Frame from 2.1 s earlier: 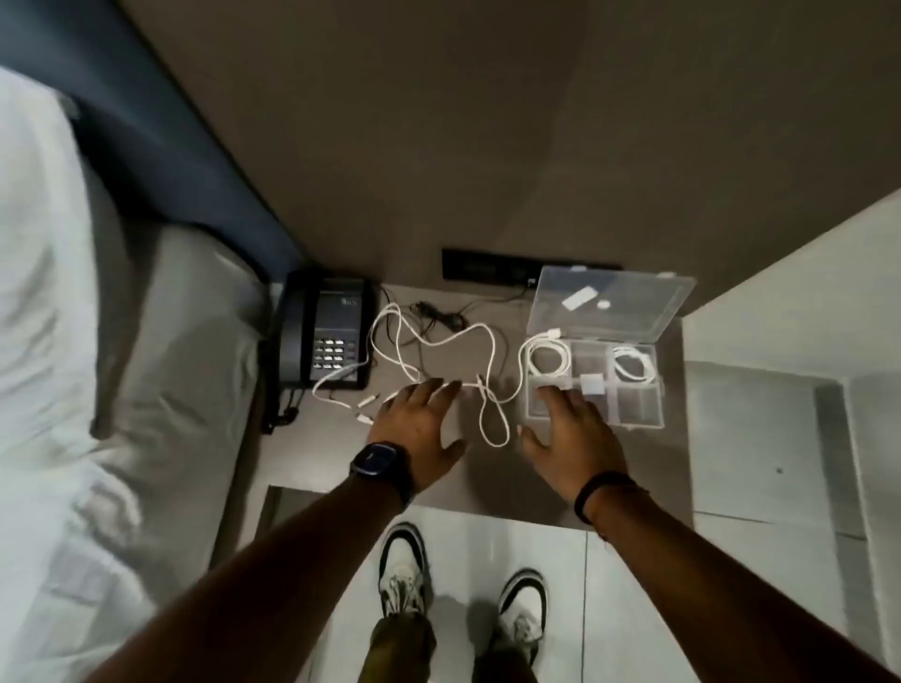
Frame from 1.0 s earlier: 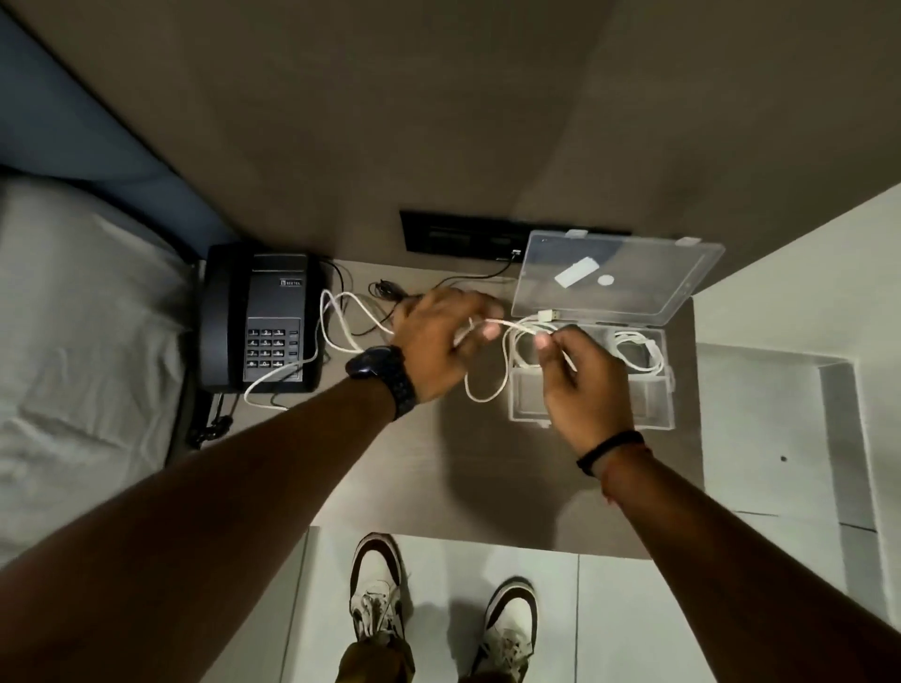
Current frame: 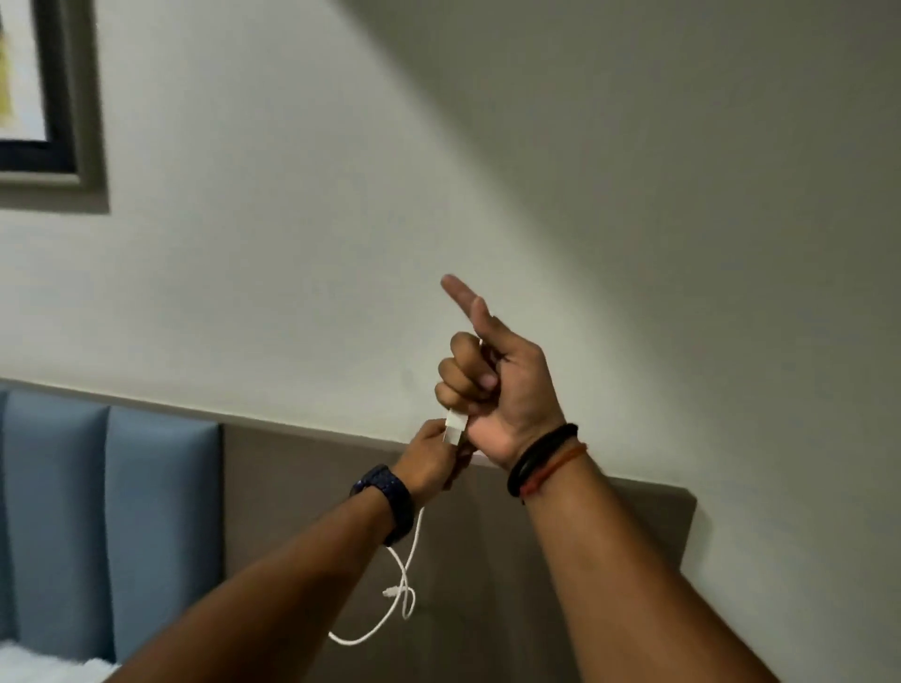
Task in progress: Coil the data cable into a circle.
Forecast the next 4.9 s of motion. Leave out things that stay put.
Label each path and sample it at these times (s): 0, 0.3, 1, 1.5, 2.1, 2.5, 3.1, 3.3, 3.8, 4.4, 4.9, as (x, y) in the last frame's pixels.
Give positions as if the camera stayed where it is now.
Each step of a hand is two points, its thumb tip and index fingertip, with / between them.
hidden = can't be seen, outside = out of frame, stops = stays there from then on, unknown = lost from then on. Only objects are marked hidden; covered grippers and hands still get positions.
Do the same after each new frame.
white USB data cable: (420, 528) (444, 433) (446, 358) (462, 385) (496, 343) (454, 378) (613, 273) (581, 307) (499, 406) (501, 367) (507, 364)
left hand: (468, 430)/(458, 454) (441, 390)/(401, 440) (427, 345)/(409, 400) (423, 328)/(364, 375) (452, 336)/(409, 397) (421, 314)/(372, 371) (450, 352)/(411, 419) (478, 344)/(426, 408) (426, 361)/(409, 376) (476, 371)/(499, 367) (479, 366)/(510, 380)
right hand: (467, 305)/(439, 284) (569, 318)/(643, 303) (480, 241)/(467, 261) (473, 360)/(515, 390) (571, 227)/(557, 224) (460, 354)/(504, 425) (599, 213)/(590, 207) (530, 291)/(536, 301) (466, 363)/(518, 416) (508, 324)/(550, 378) (529, 338)/(564, 372)

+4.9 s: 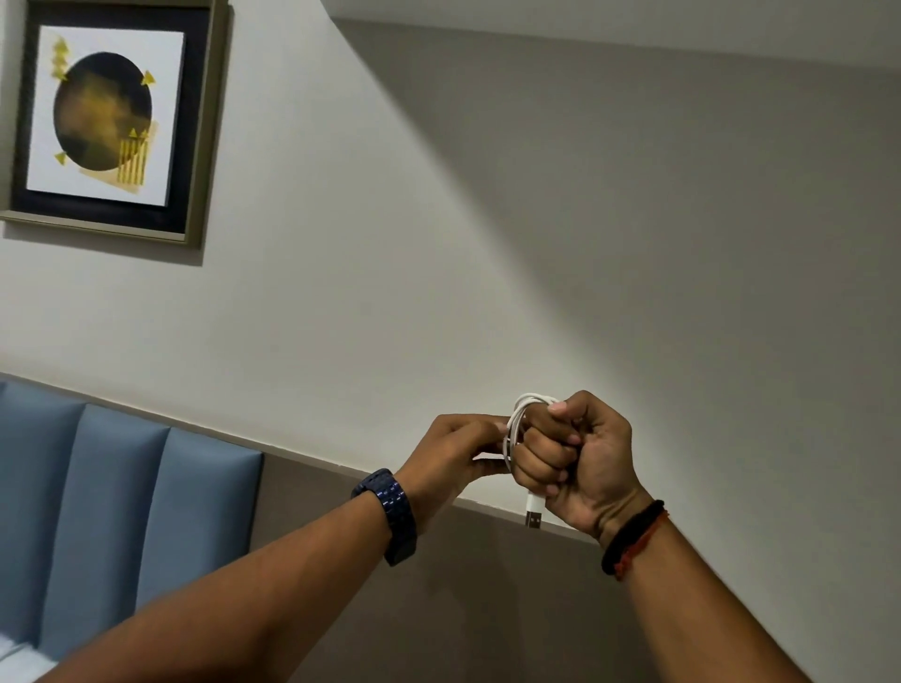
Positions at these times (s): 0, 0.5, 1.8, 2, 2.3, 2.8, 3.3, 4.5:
white USB data cable: (527, 427) (534, 432) (544, 472) (541, 461) (526, 453) (523, 439) (526, 445) (544, 451)
left hand: (505, 427)/(528, 440) (505, 416)/(525, 436) (511, 476)/(506, 465) (474, 435)/(483, 436) (479, 425)/(478, 422) (496, 409)/(513, 429) (511, 411)/(523, 428) (525, 426)/(527, 451)
right hand: (547, 409)/(572, 439) (522, 396)/(528, 440) (556, 447)/(559, 473) (554, 439)/(549, 457) (537, 434)/(529, 440) (537, 423)/(527, 425) (532, 455)/(536, 447) (559, 456)/(563, 438)

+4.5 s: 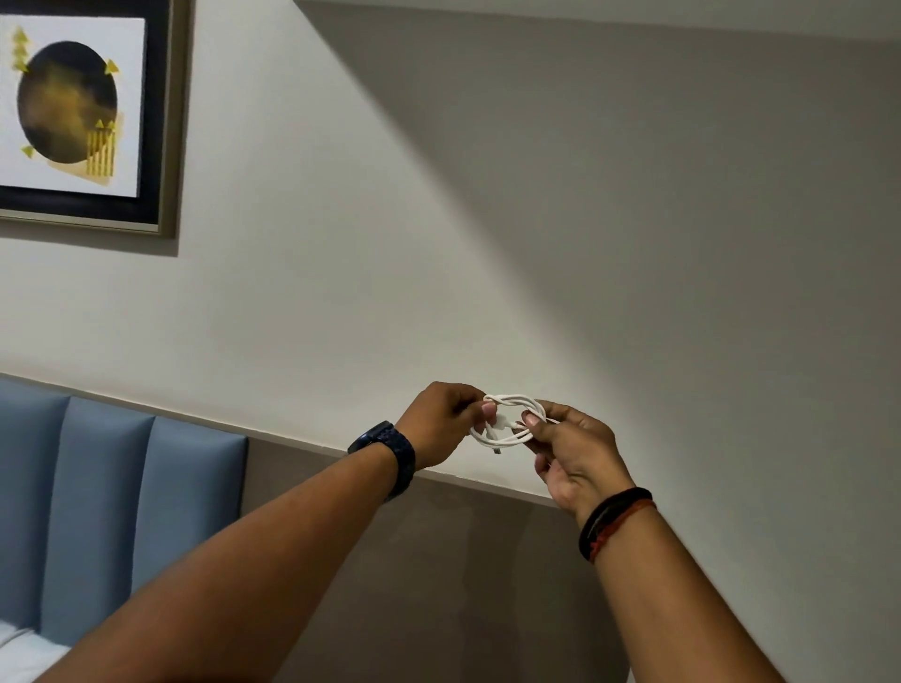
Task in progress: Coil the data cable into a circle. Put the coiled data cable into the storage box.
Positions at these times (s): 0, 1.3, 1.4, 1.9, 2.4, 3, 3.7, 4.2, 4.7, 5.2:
white USB data cable: (508, 421) (473, 436) (477, 440) (494, 445) (502, 446) (501, 534) outside outside outside outside
left hand: (490, 398)/(493, 421) (462, 404)/(471, 426) (466, 409)/(474, 431) (483, 418)/(490, 443) (488, 417)/(495, 441) (484, 498)/(485, 503) outside outside outside outside
right hand: (522, 425)/(526, 407) (491, 465)/(485, 427) (499, 470)/(490, 437) (530, 443)/(516, 434) (533, 451)/(521, 436) (508, 519)/(517, 517) outside outside outside outside

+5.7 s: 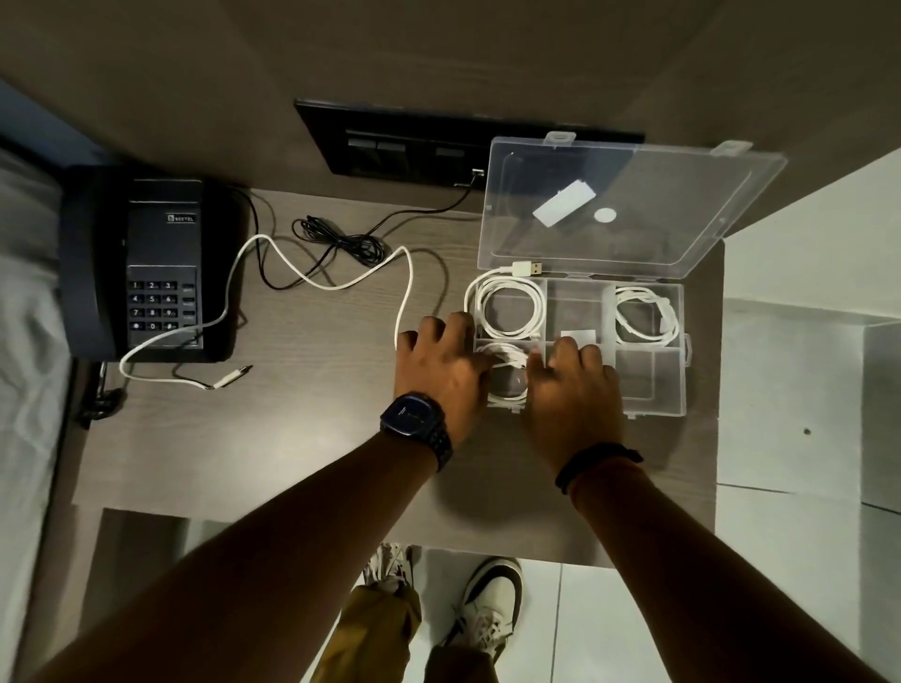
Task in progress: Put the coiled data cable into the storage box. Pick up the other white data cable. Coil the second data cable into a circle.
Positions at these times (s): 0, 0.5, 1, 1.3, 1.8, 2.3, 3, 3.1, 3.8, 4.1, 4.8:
white USB data cable: (504, 376) (501, 373) (491, 404) (491, 404) hidden hidden hidden hidden hidden hidden hidden
white USB data cable: (338, 287) (346, 284) (369, 273) (305, 162) hidden hidden hidden hidden hidden hidden hidden
left hand: (482, 377)/(484, 364) (455, 381)/(452, 319) (391, 354)/(422, 315) (192, 165)/(240, 96) unknown
right hand: (539, 358)/(544, 352) (520, 364)/(528, 345) (491, 373)/(497, 293) (336, 150)/(311, 219) unknown

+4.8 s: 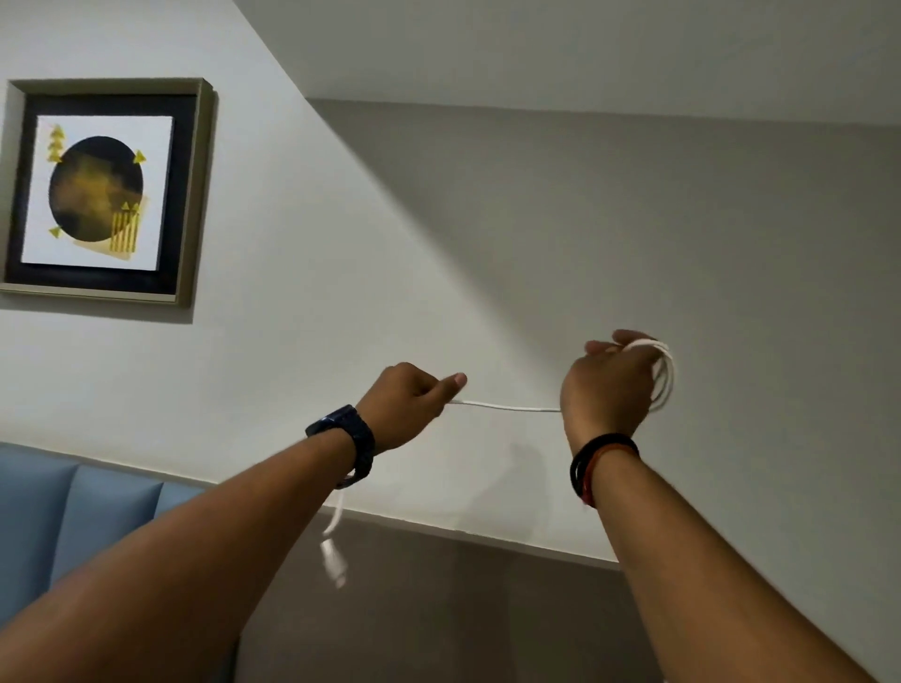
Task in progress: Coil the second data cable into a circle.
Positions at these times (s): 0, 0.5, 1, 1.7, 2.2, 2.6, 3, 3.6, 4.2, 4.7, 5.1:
white USB data cable: (591, 394) (455, 402) (633, 358) (490, 401) (491, 402) (500, 405) (505, 409) (508, 422) (497, 422) (495, 425) (517, 426)
left hand: (462, 373)/(414, 412) (413, 335)/(386, 388) (480, 396)/(436, 435) (454, 375)/(461, 394) (472, 395)/(489, 396) (484, 391)/(498, 393) (495, 400)/(503, 421) (481, 400)/(497, 414) (474, 403)/(483, 409) (470, 407)/(446, 394) (502, 432)/(477, 384)
right hand: (607, 367)/(612, 341) (441, 351)/(460, 440) (610, 340)/(598, 334) (486, 356)/(518, 410) (503, 362)/(534, 410) (516, 374)/(547, 413) (515, 380)/(544, 416) (515, 378)/(515, 416) (502, 407)/(490, 415) (506, 411)/(504, 429) (531, 404)/(519, 418)

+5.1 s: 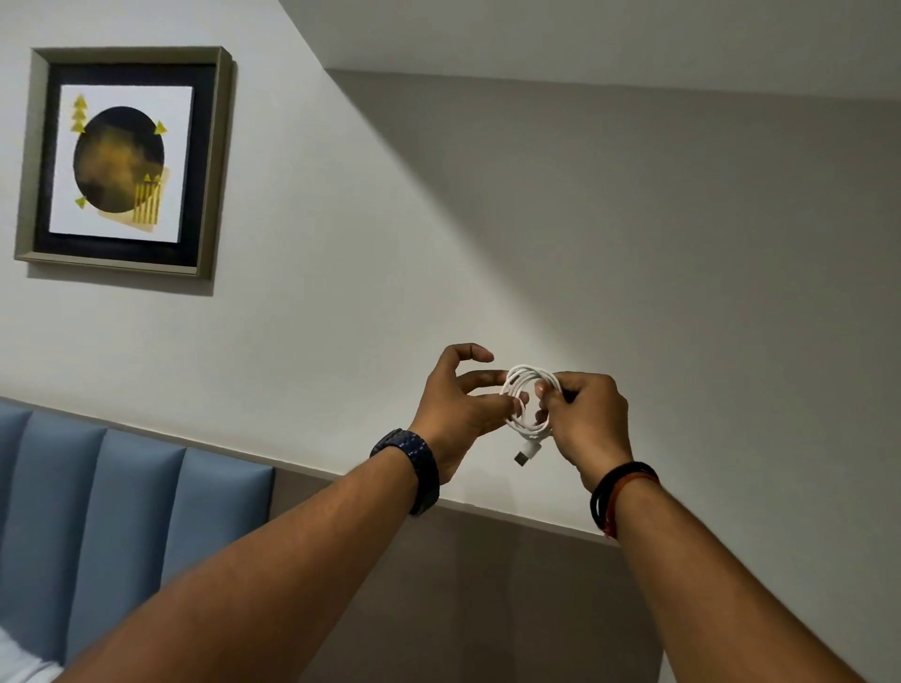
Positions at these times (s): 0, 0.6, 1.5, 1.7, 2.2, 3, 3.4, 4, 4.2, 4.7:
white USB data cable: (531, 401) (512, 417) (488, 401) (488, 400) (491, 408) (508, 415) (508, 408) (519, 416) (511, 423) (510, 432)
left hand: (516, 407)/(493, 359) (501, 422)/(508, 411) (476, 407)/(452, 378) (477, 402)/(455, 369) (485, 407)/(477, 381) (496, 425)/(496, 391) (497, 416)/(490, 387) (499, 434)/(507, 416) (506, 435)/(507, 422) (467, 412)/(467, 404)
right hand: (545, 381)/(533, 394) (524, 399)/(511, 400) (504, 399)/(499, 398) (501, 405)/(497, 396) (503, 420)/(501, 410) (513, 428)/(519, 416) (515, 422)/(520, 409) (519, 427)/(523, 413) (511, 433)/(515, 420) (520, 436)/(519, 429)

